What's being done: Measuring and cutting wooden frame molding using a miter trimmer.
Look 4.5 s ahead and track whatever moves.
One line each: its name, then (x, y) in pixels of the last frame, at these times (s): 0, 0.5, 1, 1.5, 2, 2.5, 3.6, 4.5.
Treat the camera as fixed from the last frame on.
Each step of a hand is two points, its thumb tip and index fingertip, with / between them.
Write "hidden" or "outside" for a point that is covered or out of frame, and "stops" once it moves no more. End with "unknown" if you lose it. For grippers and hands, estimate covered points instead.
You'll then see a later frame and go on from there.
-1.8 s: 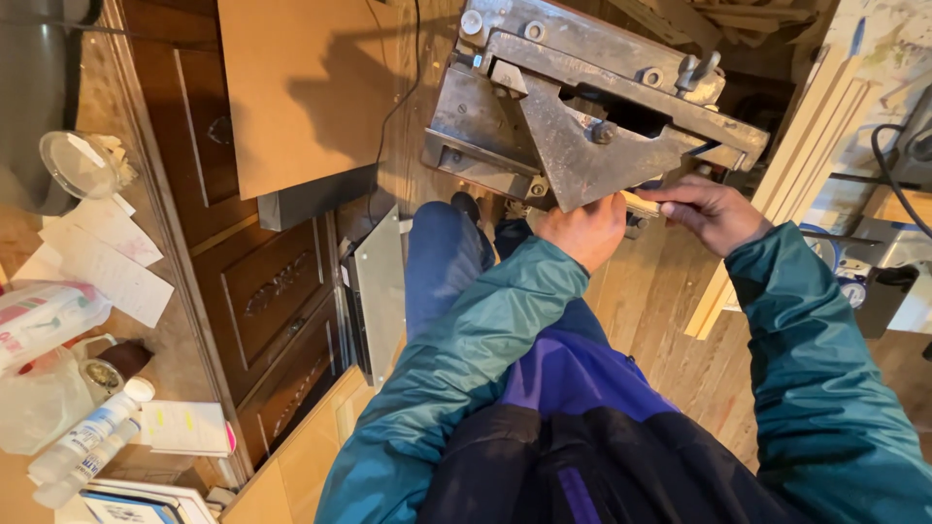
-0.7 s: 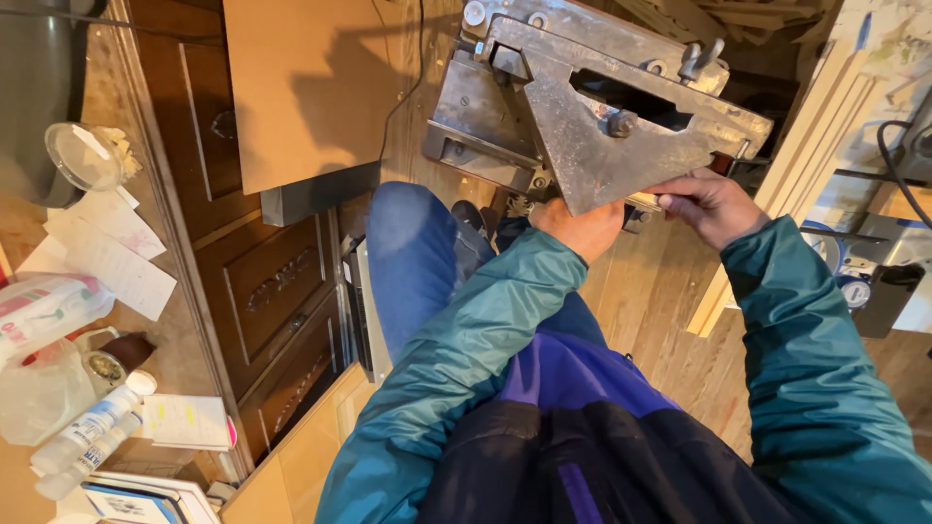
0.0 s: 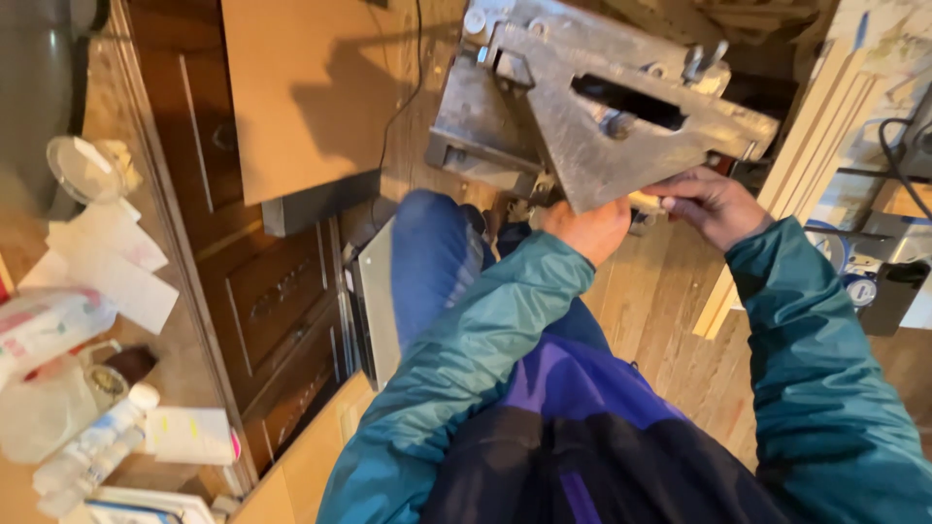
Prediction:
short wooden molding strip: (644, 201) (645, 201) (662, 265) (639, 293) (599, 301) (643, 273) (670, 200) (678, 201)
left hand: (607, 196)/(609, 174) (612, 201)/(610, 188) (597, 254)/(596, 218) (553, 257)/(573, 246) (530, 281)/(541, 252) (463, 227)/(482, 252) (649, 199)/(660, 170) (655, 201)/(663, 176)
right hand: (666, 203)/(649, 188) (667, 206)/(647, 188) (713, 282)/(686, 268) (690, 299)/(662, 287) (649, 310)/(623, 297) (688, 296)/(664, 279) (690, 200)/(689, 194) (697, 203)/(689, 194)

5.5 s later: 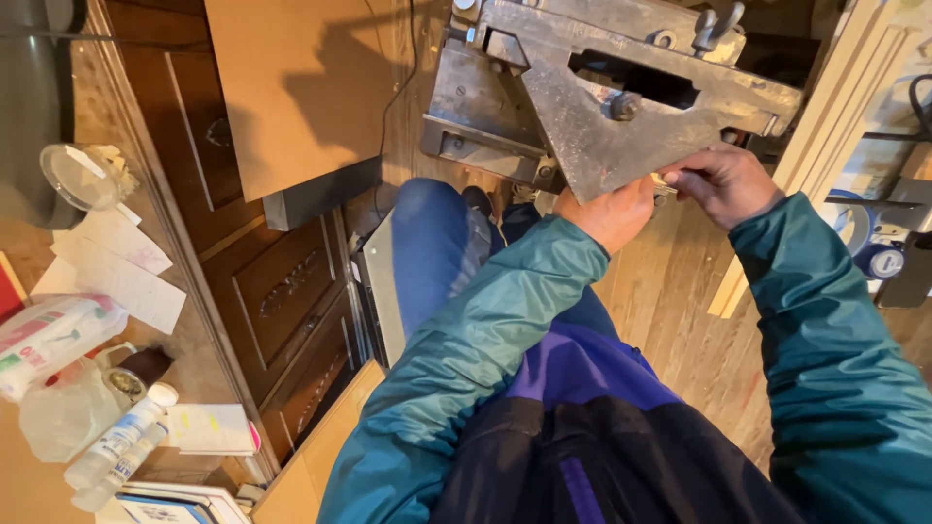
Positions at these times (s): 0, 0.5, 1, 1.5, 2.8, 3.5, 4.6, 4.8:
short wooden molding strip: (660, 183) (659, 181) (676, 168) (702, 204) (654, 250) (590, 284) (697, 300) (692, 274)
blue tape measure: (880, 262) (880, 262) (880, 262) (880, 262) (880, 262) (880, 262) (923, 220) outside
left hand: (633, 187)/(635, 162) (633, 183)/(636, 156) (655, 182)/(650, 161) (733, 234)/(727, 205) (534, 224)/(542, 222) (506, 267)/(509, 236) (690, 285)/(695, 254) (707, 268)/(718, 239)
right hand: (669, 179)/(664, 172) (670, 178)/(664, 171) (684, 169)/(672, 160) (758, 209)/(733, 207) (703, 266)/(681, 259) (617, 318)/(614, 293) (831, 221)/(879, 195) (900, 246)/outside

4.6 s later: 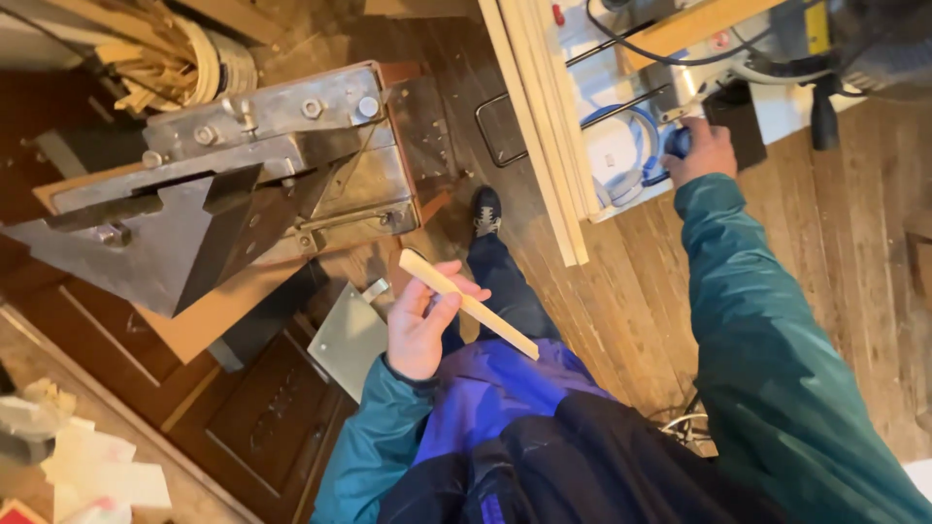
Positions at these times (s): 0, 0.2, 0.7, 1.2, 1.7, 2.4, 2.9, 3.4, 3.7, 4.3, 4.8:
short wooden molding strip: (469, 304) (429, 290) (430, 315) (169, 406) (264, 374) (242, 377) (240, 377) (242, 376) stops
blue tape measure: (679, 143) (736, 148) (412, 393) (372, 435) (318, 450) (293, 463) (279, 473) (273, 478) (264, 480) (256, 486) (255, 483)
left hand: (452, 295)/(453, 266) (436, 280)/(443, 251) (446, 341)/(437, 319) (157, 364)/(172, 360) (204, 350)/(221, 327) (197, 355)/(204, 331) (193, 357)/(201, 334) (195, 356)/(203, 333) (192, 357)/(201, 334) (193, 354)/(203, 333) (186, 356)/(194, 331)
right hand: (662, 164)/(685, 125) (714, 164)/(745, 134) (454, 371)/(474, 289) (482, 352)/(486, 340) (421, 372)/(431, 364) (416, 374)/(429, 363) (408, 377)/(421, 367) (407, 380)/(420, 371) (403, 381)/(415, 371) (400, 383)/(411, 374) (384, 384)/(397, 377)

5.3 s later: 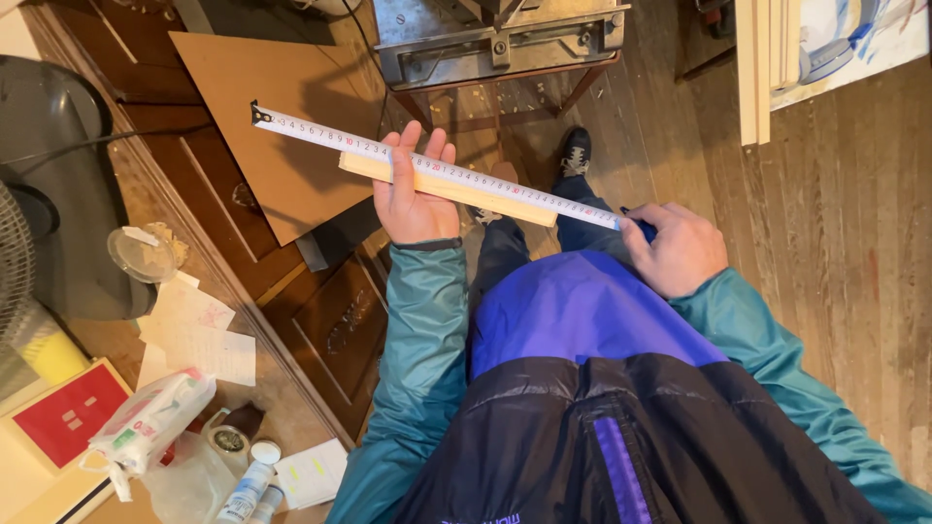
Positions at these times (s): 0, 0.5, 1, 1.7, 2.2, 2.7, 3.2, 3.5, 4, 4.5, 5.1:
short wooden molding strip: (449, 189) (438, 184) (417, 173) (517, 144) (604, 115) (681, 173) outside outside outside outside outside
blue tape measure: (641, 231) (639, 228) (684, 212) (817, 113) outside outside outside outside hidden hidden hidden
left hand: (392, 155)/(392, 135) (400, 146)/(400, 123) (394, 127)/(406, 111) (516, 95)/(526, 82) (619, 81)/(621, 77) (700, 188)/(700, 180) outside outside outside outside outside
right hand: (623, 224)/(628, 220) (602, 253)/(616, 225) (632, 231)/(628, 216) (719, 156)/(713, 146) (877, 24)/outside (889, 102)/outside (824, 425)/(828, 413) outside outside outside outside

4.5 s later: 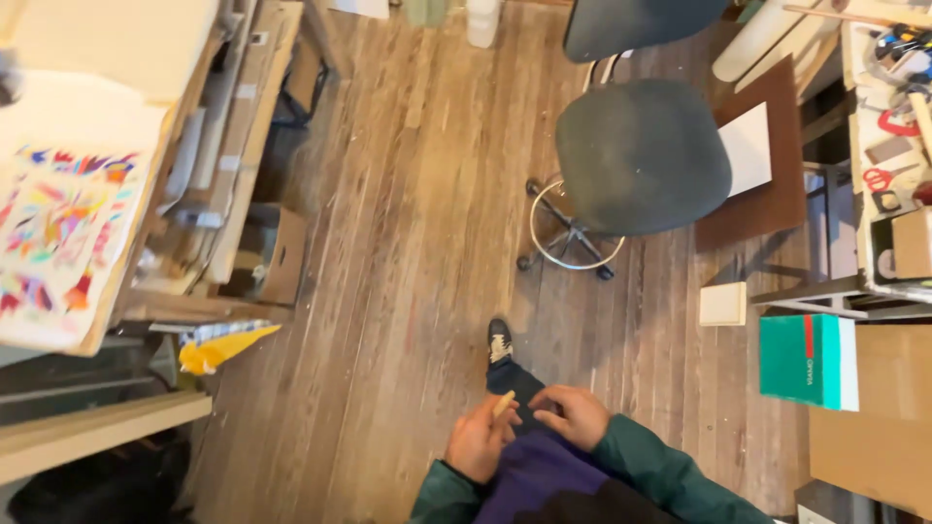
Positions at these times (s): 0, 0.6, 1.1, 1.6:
short wooden molding strip: (501, 406) (751, 514) (499, 324) (458, 299)
left hand: (516, 417)/(520, 409) (752, 502)/(747, 491) (496, 317)/(496, 314) (458, 300)/(458, 295)
right hand: (545, 421)/(542, 410) (738, 456)/(724, 454) (444, 251)/(442, 253) (422, 178)/(414, 168)

